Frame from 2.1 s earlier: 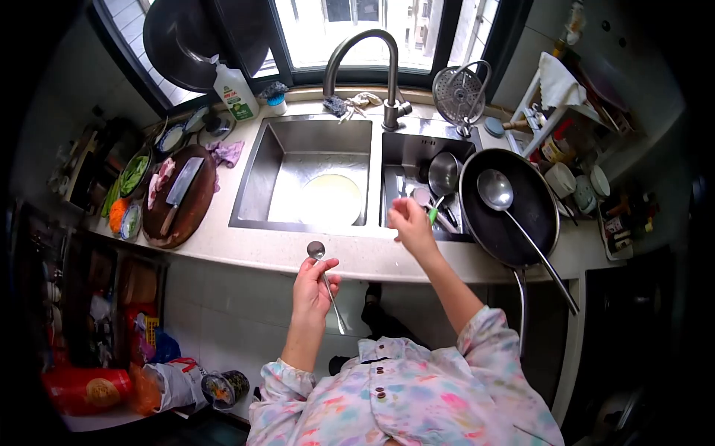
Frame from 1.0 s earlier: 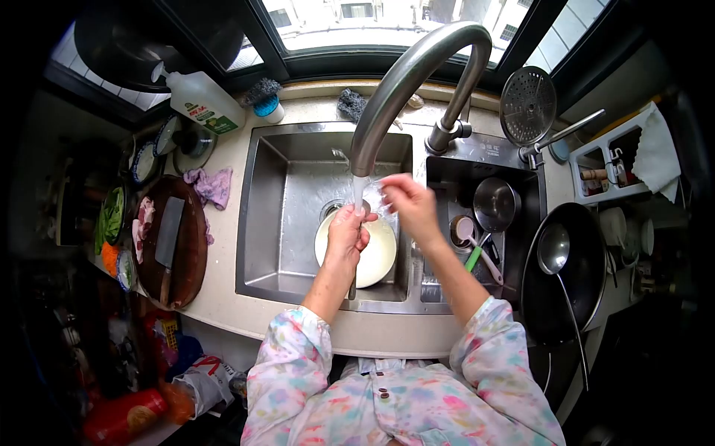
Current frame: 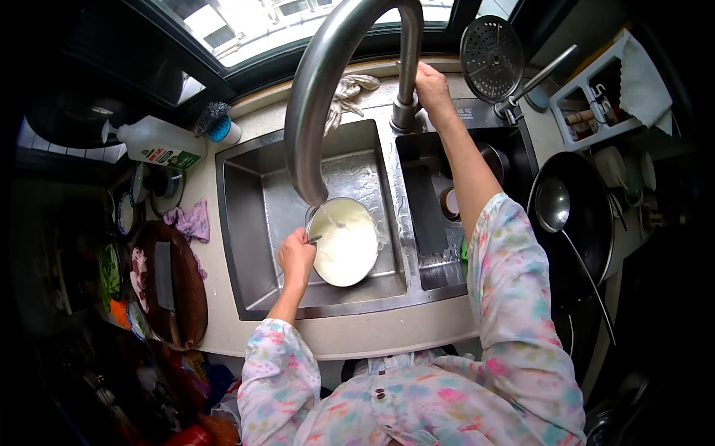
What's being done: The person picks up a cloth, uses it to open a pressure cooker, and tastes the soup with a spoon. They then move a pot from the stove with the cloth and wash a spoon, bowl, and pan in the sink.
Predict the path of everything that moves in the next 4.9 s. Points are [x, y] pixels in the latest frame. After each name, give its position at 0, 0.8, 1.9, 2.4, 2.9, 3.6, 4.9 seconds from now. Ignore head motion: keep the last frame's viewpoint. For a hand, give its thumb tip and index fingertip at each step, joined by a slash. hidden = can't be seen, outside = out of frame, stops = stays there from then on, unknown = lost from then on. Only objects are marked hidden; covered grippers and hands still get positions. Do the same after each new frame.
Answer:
white bowl: [343, 242] [351, 247] [400, 309] hidden hidden hidden hidden
pink cloth: hidden hidden [572, 437] [572, 437] [572, 437] [581, 430] [594, 420]
steel faucet lever: [422, 95] [427, 93] [497, 145] hidden hidden hidden hidden
left hand: [307, 245]/[304, 244] [315, 247]/[306, 236] [438, 283]/[438, 267] [619, 366]/[628, 355] [614, 398]/[619, 393] [576, 436]/[575, 433] [587, 404]/[588, 400]
right hand: [411, 65]/[401, 69] [424, 109]/[432, 96] [591, 404]/[604, 397] [592, 417]/[596, 414] [572, 436]/[572, 436] [585, 434]/[584, 434] [584, 422]/[589, 424]

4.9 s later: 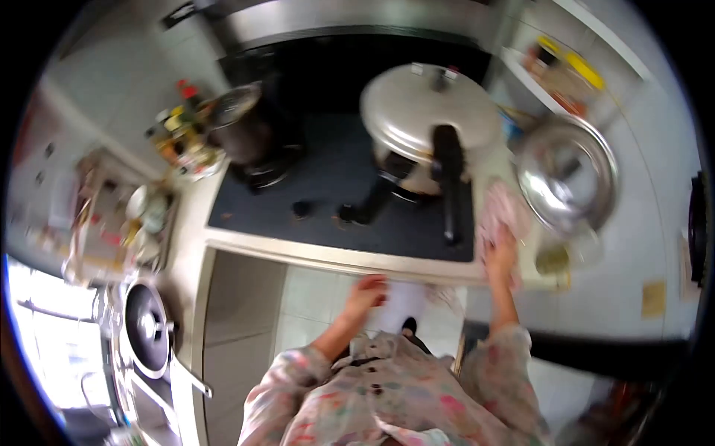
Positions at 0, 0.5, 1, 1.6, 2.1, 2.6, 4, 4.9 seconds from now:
pink cloth: [502, 212] [342, 278] [238, 225] [205, 206] [181, 168] [236, 142] [231, 150] [239, 335]
dark clay pot: [244, 126] [244, 126] [244, 126] [244, 126] [244, 126] [244, 126] [244, 126] [252, 279]
left hand: [385, 287]/[386, 279] [314, 280]/[319, 264] [227, 224]/[230, 220] [178, 195]/[181, 186] [141, 171]/[143, 161] [202, 153]/[197, 137] [215, 152]/[202, 140] [203, 308]/[190, 287]
right hand: [489, 242]/[502, 226] [354, 262]/[353, 250] [238, 207]/[241, 204] [224, 201]/[228, 200] [228, 163]/[231, 159] [287, 76]/[293, 73] [264, 75]/[256, 75] [301, 252]/[291, 244]

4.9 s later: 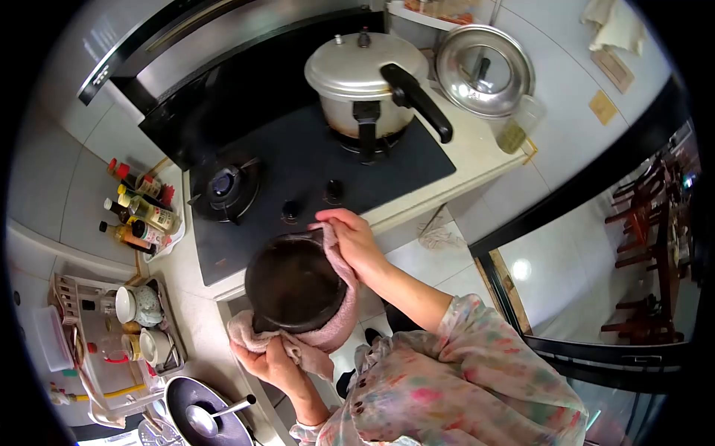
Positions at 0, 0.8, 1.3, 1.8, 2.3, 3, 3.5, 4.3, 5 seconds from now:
pink cloth: [324, 337] [520, 166] [501, 121] [493, 118] [484, 139] [492, 155] [498, 146] [509, 142] [507, 145]
dark clay pot: [295, 283] [482, 151] [465, 112] [465, 106] [468, 108] [464, 111] [481, 99] [488, 97] [501, 90]
left hand: [271, 334]/[243, 321] [491, 167]/[477, 153] [480, 122]/[465, 110] [470, 124]/[453, 110] [443, 140]/[430, 127] [429, 148]/[419, 137] [467, 116]/[455, 110] [478, 108]/[472, 115] [495, 104]/[492, 108]
right hand: [332, 217]/[318, 217] [517, 109]/[508, 105] [490, 74]/[483, 71] [499, 77]/[496, 67] [500, 156]/[500, 144] [465, 129]/[460, 120] [490, 165]/[489, 161] [487, 164]/[486, 153] [484, 170]/[482, 155]

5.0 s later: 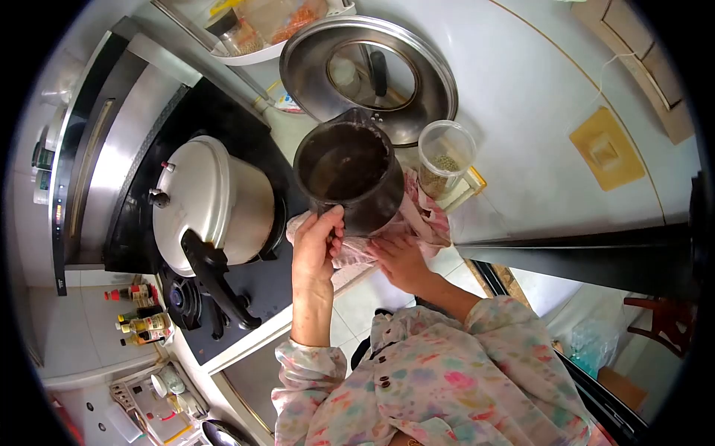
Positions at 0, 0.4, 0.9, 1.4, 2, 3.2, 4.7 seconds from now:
pink cloth: [408, 225] [414, 217] [402, 203] [386, 221] [314, 235] [335, 278] hidden
dark clay pot: [349, 172] [352, 161] [338, 144] [339, 166] [332, 181] [314, 226] hidden
black wok with steel handle: [229, 435] [229, 435] [229, 435] [229, 435] [229, 435] [229, 435] outside
long steel ladle: hidden hidden hidden hidden [235, 444] [235, 444] outside
left hand: [340, 207]/[336, 216] [328, 190]/[327, 206] [299, 187]/[304, 207] [333, 212]/[339, 230] [338, 224]/[344, 225] [262, 375]/[269, 376] outside
right hand: [381, 263]/[372, 245] [369, 267]/[362, 241] [354, 256]/[348, 224] [394, 264]/[387, 254] [331, 252]/[316, 245] [345, 320]/[336, 312] outside

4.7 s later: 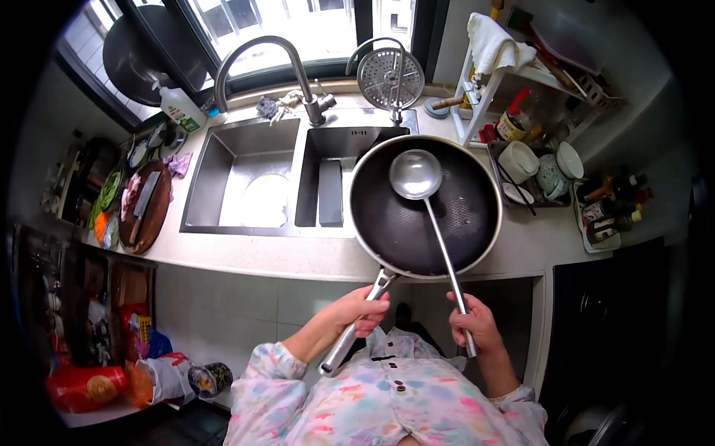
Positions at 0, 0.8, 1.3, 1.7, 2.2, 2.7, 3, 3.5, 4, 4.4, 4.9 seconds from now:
black wok with steel handle: [426, 206] [358, 178] [359, 178] [359, 176] [359, 174] [359, 175] [357, 175] [357, 176] [353, 178] [335, 175] [313, 176]
long steel ladle: [429, 204] [350, 187] [351, 182] [364, 177] [374, 198] [402, 195] [386, 206] [385, 195] [390, 169] [379, 150] [308, 187]
left hand: [390, 305]/[381, 301] [365, 253]/[361, 254] [365, 253]/[360, 254] [363, 255]/[356, 256] [361, 256]/[355, 257] [363, 256]/[355, 257] [364, 255]/[356, 256] [364, 254]/[355, 255] [360, 252]/[351, 253] [345, 255]/[336, 255] [314, 271]/[309, 269]
right hand: [455, 318]/[450, 296] [390, 114]/[394, 110] [392, 190]/[394, 174] [391, 254]/[396, 225] [441, 280]/[429, 245] [479, 269]/[462, 232] [475, 277]/[461, 243] [475, 242]/[457, 213] [460, 228]/[451, 202] [439, 229]/[433, 201] [390, 210]/[386, 214]

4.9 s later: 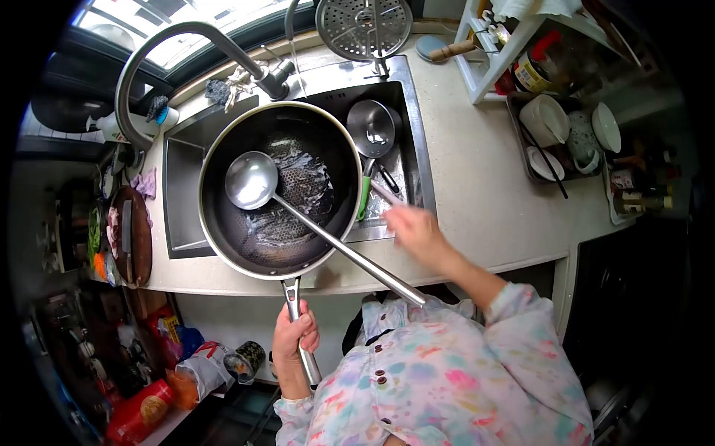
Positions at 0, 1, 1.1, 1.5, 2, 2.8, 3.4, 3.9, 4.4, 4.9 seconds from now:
black wok with steel handle: [281, 190] [272, 192] [273, 191] [276, 191] [297, 175] [308, 172] [315, 166] [321, 190] [312, 205] [306, 187]
long steel ladle: [279, 201] [293, 184] [298, 184] [309, 182] [337, 170] [336, 171] [355, 158] [344, 165] [317, 203] [360, 140]
pink dish brush: [383, 193] [384, 193] [332, 226] [341, 191] [358, 223] [368, 206] [299, 195] [417, 121] [413, 158] [408, 201]
left hand: [309, 316]/[304, 311] [333, 296]/[324, 293] [334, 295]/[326, 292] [337, 290]/[330, 289] [348, 276]/[342, 275] [351, 276]/[342, 274] [353, 276]/[344, 273] [321, 325]/[319, 318] [322, 346]/[321, 336] [329, 319]/[320, 311]
right hand: [389, 221]/[385, 220] [452, 237]/[432, 206] [408, 254]/[383, 227] [389, 195]/[366, 181] [413, 236]/[394, 217] [407, 226]/[386, 206] [330, 219]/[318, 194] [453, 160]/[442, 133] [386, 184]/[385, 189] [461, 225]/[441, 188]

